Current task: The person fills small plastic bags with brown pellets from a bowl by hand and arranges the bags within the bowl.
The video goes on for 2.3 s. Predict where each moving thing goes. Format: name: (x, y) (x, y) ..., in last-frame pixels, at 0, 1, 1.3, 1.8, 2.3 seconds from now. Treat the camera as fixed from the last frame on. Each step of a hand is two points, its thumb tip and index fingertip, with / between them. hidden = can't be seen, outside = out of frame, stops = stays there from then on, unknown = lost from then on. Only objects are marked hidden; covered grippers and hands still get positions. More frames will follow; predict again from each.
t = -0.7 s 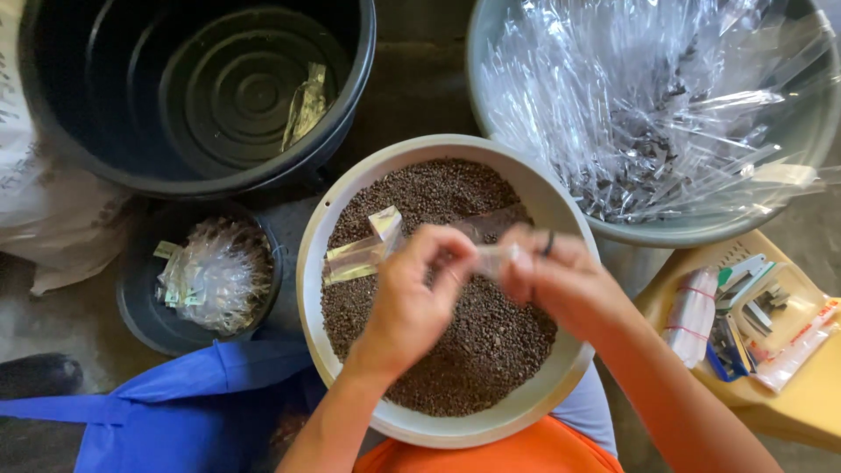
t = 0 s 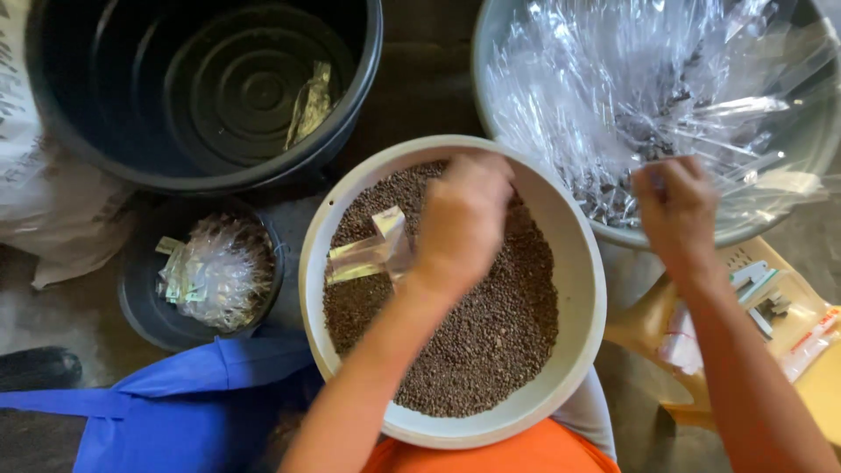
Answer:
small dark scoop: (658, 185) (494, 231) (543, 243) (554, 232) (565, 220)
small clear plastic bag: hidden (459, 384) (502, 360) (536, 223) (519, 253)
left hand: (497, 181)/(509, 172) (475, 323)/(423, 310) (520, 326)/(497, 297) (511, 274)/(523, 283) (491, 266)/(506, 247)
right hand: (638, 176)/(643, 178) (479, 246)/(479, 258) (543, 229)/(533, 247) (569, 210)/(572, 196) (546, 221)/(523, 197)

